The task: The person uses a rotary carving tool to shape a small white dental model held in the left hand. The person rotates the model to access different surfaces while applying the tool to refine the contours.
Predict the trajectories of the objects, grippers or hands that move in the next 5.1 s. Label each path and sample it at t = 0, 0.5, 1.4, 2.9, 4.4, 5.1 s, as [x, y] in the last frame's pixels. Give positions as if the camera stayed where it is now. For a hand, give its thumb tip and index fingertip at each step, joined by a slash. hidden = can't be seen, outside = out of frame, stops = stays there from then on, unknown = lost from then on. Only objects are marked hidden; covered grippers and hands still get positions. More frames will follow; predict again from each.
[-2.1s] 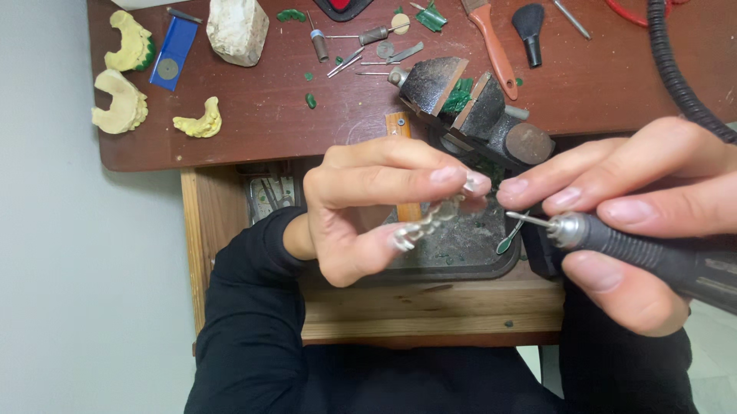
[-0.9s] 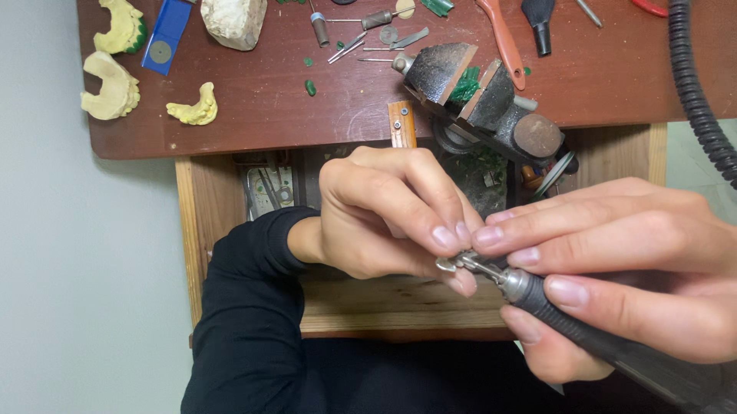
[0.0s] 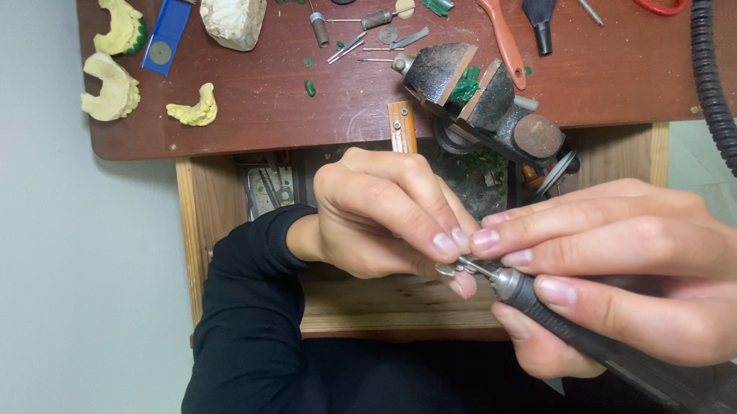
small silvery-white dental piece: [456, 267] [457, 266] [473, 284] [464, 296] stops
black rotary carving tool: [597, 347] [595, 347] [623, 320] [591, 358] stops
left hand: [460, 293]/[446, 250] [463, 293]/[448, 247] [446, 292]/[451, 236] [433, 299]/[450, 248] stops
right hand: [512, 304]/[545, 295] [509, 302]/[543, 295] [536, 289]/[569, 276] [504, 302]/[524, 277] [509, 307]/[526, 276] [504, 305]/[529, 284]

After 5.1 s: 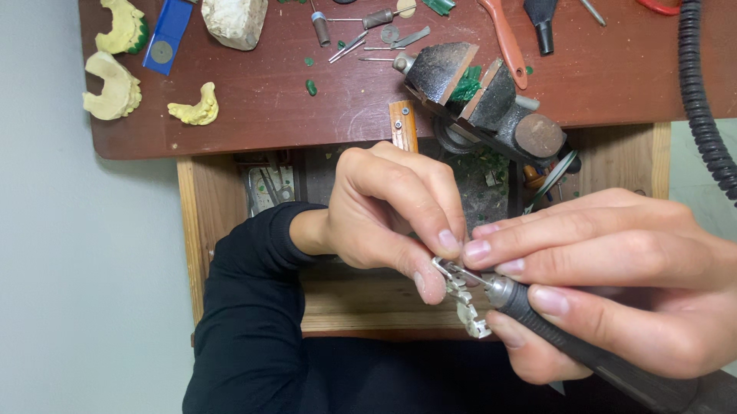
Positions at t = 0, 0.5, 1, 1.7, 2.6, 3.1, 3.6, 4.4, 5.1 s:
right hand: [504, 305]/[529, 284] [528, 305]/[529, 273] [536, 296]/[521, 278] [508, 299]/[516, 278] [530, 300]/[512, 285] [512, 306]/[517, 278] [514, 309]/[513, 282] [528, 302]/[517, 284] [498, 312]/[513, 288]

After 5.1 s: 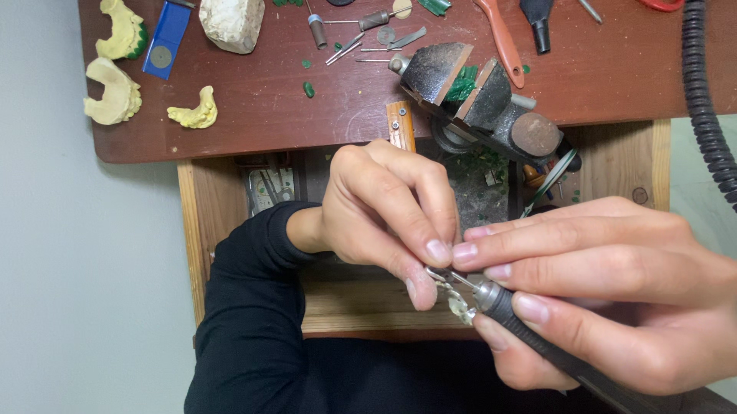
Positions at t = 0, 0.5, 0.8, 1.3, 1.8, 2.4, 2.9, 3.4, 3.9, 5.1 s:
small silvery-white dental piece: [453, 297] [454, 296] [454, 295] [441, 300] [451, 298] [462, 293] [464, 293] [460, 265] [466, 254] [459, 260]
black rotary carving tool: [572, 366] [576, 364] [573, 365] [598, 360] [574, 370] [568, 368] [570, 370] [620, 352] [606, 341] [597, 318]
left hand: [421, 306]/[436, 254] [423, 305]/[439, 254] [424, 301]/[439, 254] [427, 294]/[441, 248] [434, 299]/[443, 254] [444, 301]/[441, 260] [447, 301]/[443, 271] [453, 280]/[429, 225] [469, 268]/[445, 243] [445, 267]/[450, 251]
right hand: [492, 312]/[506, 288] [508, 308]/[506, 281] [523, 302]/[499, 282] [513, 304]/[529, 282] [494, 323]/[514, 287] [489, 330]/[509, 286] [488, 326]/[512, 296] [540, 305]/[551, 290] [532, 302]/[550, 275] [521, 295]/[548, 268]

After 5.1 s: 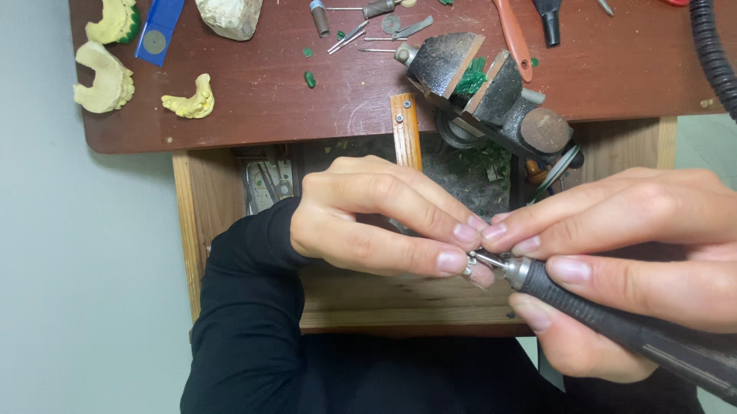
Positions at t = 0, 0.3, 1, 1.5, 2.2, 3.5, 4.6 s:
left hand: [456, 270]/[464, 254] [453, 270]/[464, 259] [454, 273]/[459, 261] [451, 275]/[460, 262] [453, 273]/[460, 261] [451, 274]/[459, 261] [478, 278]/[465, 266]

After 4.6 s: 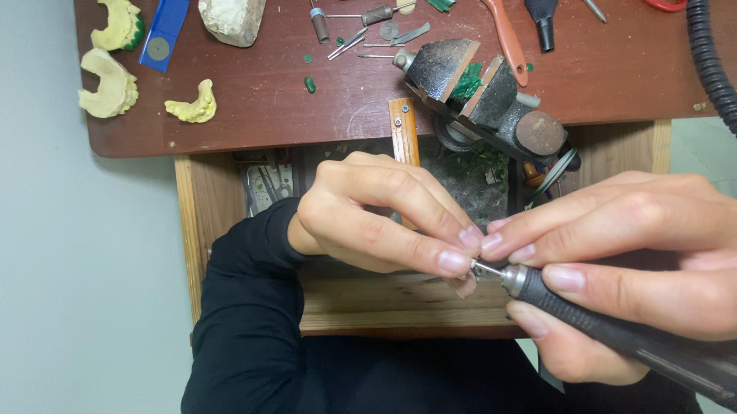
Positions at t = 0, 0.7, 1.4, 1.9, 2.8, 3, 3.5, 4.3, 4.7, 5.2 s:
small silvery-white dental piece: [476, 269] [479, 264] [475, 266] [475, 267] [468, 268] [466, 266] [464, 268] [470, 269] [467, 267] [456, 276]
black rotary carving tool: [610, 332] [612, 327] [609, 330] [610, 331] [607, 337] [612, 338] [605, 343] [602, 344] [604, 346] [596, 355]
left hand: [474, 276]/[461, 263] [465, 262]/[466, 257] [467, 265]/[463, 258] [463, 264]/[460, 259] [455, 264]/[456, 260] [454, 264]/[454, 259] [449, 278]/[447, 267] [453, 276]/[450, 264] [447, 272]/[447, 263] [437, 284]/[441, 277]
right hand: [527, 300]/[559, 279] [524, 296]/[556, 275] [525, 297]/[550, 273] [523, 297]/[551, 271] [516, 294]/[537, 273] [524, 294]/[531, 259] [515, 297]/[528, 260] [509, 298]/[525, 264] [516, 300]/[529, 262] [519, 312]/[547, 302]

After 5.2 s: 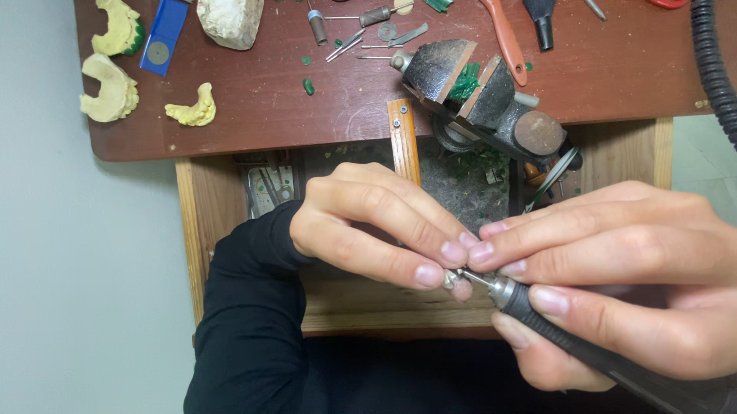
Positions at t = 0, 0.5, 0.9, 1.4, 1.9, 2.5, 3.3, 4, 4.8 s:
right hand: [516, 313]/[543, 304] [505, 316]/[539, 307] [504, 311]/[541, 307] [503, 310]/[524, 285] [501, 310]/[523, 282] [504, 307]/[518, 278] [509, 305]/[516, 281] stops

